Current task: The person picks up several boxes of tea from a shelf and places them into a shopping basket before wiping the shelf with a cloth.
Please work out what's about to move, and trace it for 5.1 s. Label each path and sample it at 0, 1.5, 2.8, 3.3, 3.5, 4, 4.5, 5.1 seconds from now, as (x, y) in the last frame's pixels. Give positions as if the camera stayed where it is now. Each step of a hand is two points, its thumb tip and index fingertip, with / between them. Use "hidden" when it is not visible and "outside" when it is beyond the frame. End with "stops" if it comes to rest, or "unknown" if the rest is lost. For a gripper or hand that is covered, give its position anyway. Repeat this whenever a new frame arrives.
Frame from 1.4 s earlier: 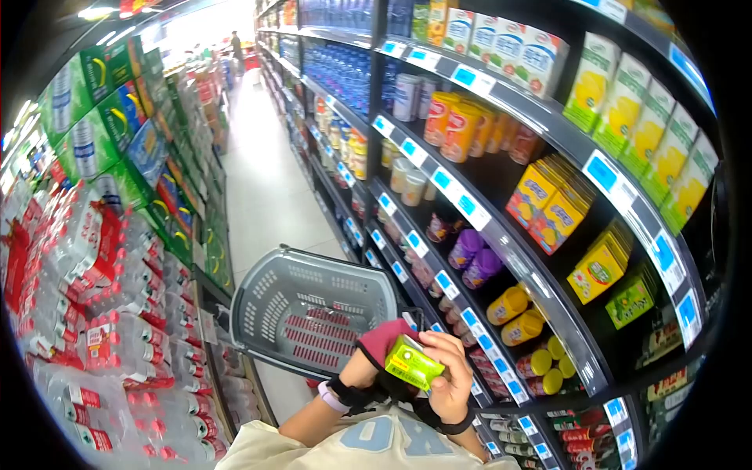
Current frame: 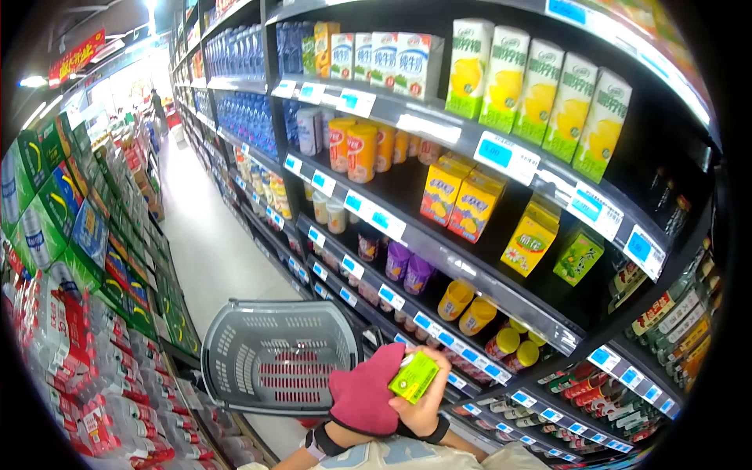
small green tea carton: (414, 377) (597, 275) (582, 263) (583, 250) (579, 249) (577, 247) hidden hidden
pink cleaning cloth: (367, 392) (394, 398) (397, 406) stops
left hand: (406, 390)/(402, 348) (407, 415)/(413, 413) (395, 422)/(409, 410) (395, 420)/(409, 408) (401, 417)/(413, 408) (405, 418)/(412, 410) (406, 416)/(415, 413) (401, 413)/(411, 408)
right hand: (388, 403)/(429, 348) (582, 273)/(618, 256) (570, 264)/(598, 243) (568, 249)/(595, 235) (559, 255)/(589, 229) (561, 271)/(588, 222) (573, 221)/(580, 206) (580, 227)/(583, 222)

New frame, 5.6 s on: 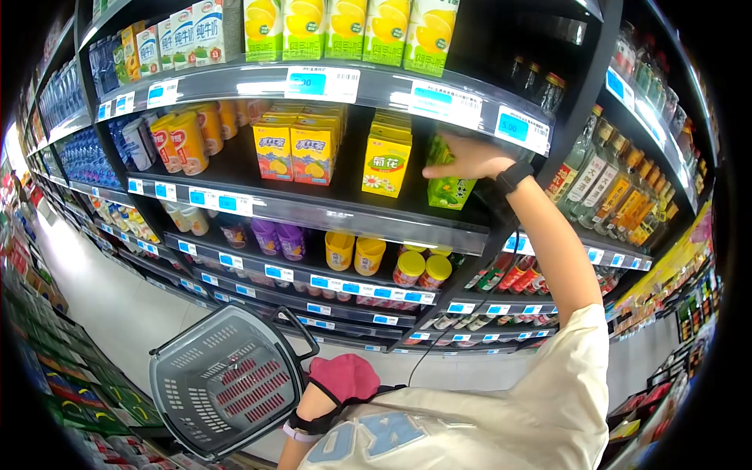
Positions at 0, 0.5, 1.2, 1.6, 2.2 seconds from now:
pink cleaning cloth: (344, 377) (349, 377) (357, 375) (346, 377) (358, 353)
left hand: (354, 378)/(356, 369) (361, 385)/(374, 376) (379, 382)/(380, 370) (368, 389)/(373, 384) (380, 359)/(397, 339)
right hand: (426, 167)/(442, 129) (427, 169)/(451, 123) (434, 128)/(435, 116) (422, 117)/(428, 103) (380, 347)/(364, 321)

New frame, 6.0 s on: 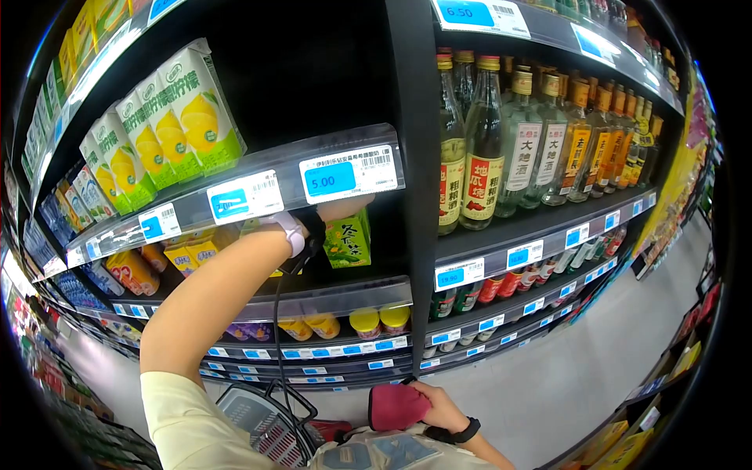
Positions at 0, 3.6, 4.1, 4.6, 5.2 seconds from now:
pink cleaning cloth: (397, 407) (401, 404) (426, 381) (402, 330) (238, 326)
gray shopping basket: (264, 425) (264, 425) (264, 425) (264, 425) (241, 452)
right hand: (405, 402)/(402, 389) (408, 400)/(406, 388) (440, 380)/(439, 363) (399, 344)/(427, 304) (230, 329)/(213, 313)

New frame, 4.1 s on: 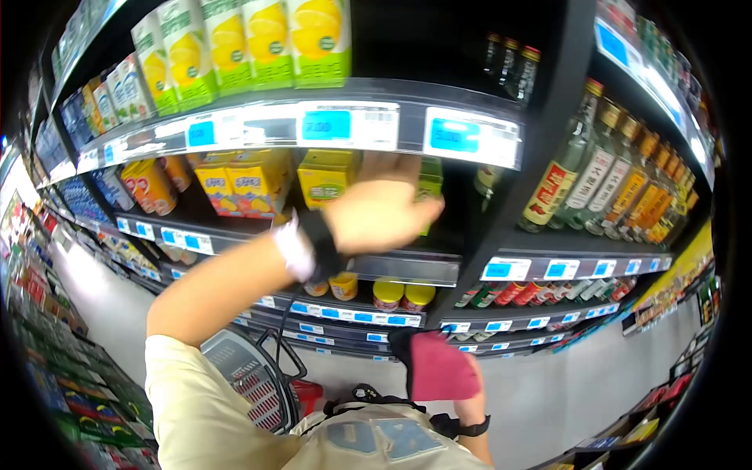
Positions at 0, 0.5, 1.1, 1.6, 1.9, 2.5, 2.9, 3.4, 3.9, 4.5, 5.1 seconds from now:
pink cleaning cloth: (439, 368) (444, 311) (267, 268) (175, 239) (138, 230) (165, 249) (309, 279) (408, 306) (277, 381) (272, 404) (246, 404)
gray shopping basket: (249, 382) (249, 382) (200, 397) (196, 399) (194, 400) (198, 402) (208, 400) (212, 400) (186, 414) stops
left hand: (433, 201)/(427, 158) (291, 410)/(285, 394) (262, 431)/(256, 430) (245, 427)/(244, 429) (245, 426)/(245, 430) (246, 426)/(247, 430) (245, 426)/(246, 429) (246, 427)/(247, 430) (250, 385)/(254, 377) (296, 400)/(297, 387) (284, 404)/(277, 388)
right hand: (454, 370)/(456, 352) (443, 325)/(478, 291) (250, 270)/(236, 249) (156, 251)/(147, 235) (123, 239)/(119, 228) (149, 247)/(138, 233) (303, 280)/(283, 248) (411, 312)/(414, 268) (294, 399)/(265, 351) (294, 405)/(239, 376) (236, 158)/(231, 74)

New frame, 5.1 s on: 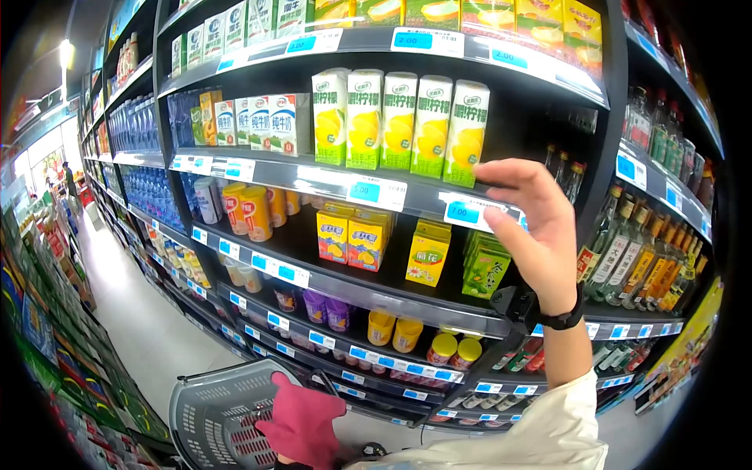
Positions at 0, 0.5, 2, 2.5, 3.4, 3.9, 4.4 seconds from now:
pink cleaning cloth: (302, 423) (328, 428) (288, 247) stops
tall lemon drink carton: (466, 134) (466, 134) (466, 134) (467, 134) (335, 407) (268, 391) (276, 405)
left hand: (343, 427)/(340, 412) (339, 430)/(337, 415) (303, 278)/(288, 249) (372, 394)/(366, 375) (368, 411)/(297, 356) (281, 388)/(257, 370) (279, 398)/(266, 387)
right hand: (479, 223)/(481, 185) (350, 423)/(334, 402) (503, 332)/(501, 300) (459, 102)/(475, 84) (342, 410)/(309, 383) (352, 185)/(354, 124) (395, 129)/(416, 81)

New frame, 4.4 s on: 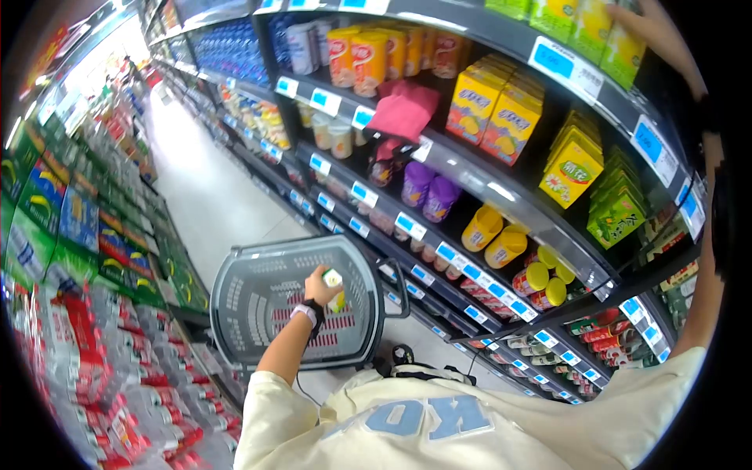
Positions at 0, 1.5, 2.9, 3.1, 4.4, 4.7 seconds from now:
tall lemon drink carton: (335, 290) (344, 338) hidden hidden (306, 345) (306, 345)
pair of tall lemon drink cartons: (609, 38) (625, 27) (286, 325) (300, 326) (332, 342) (332, 342)
left hand: (342, 285)/(330, 269) (357, 318)/(354, 313) (265, 354)/(245, 352) (283, 364)/(248, 351) (283, 363)/(253, 350) (288, 360)/(258, 353)

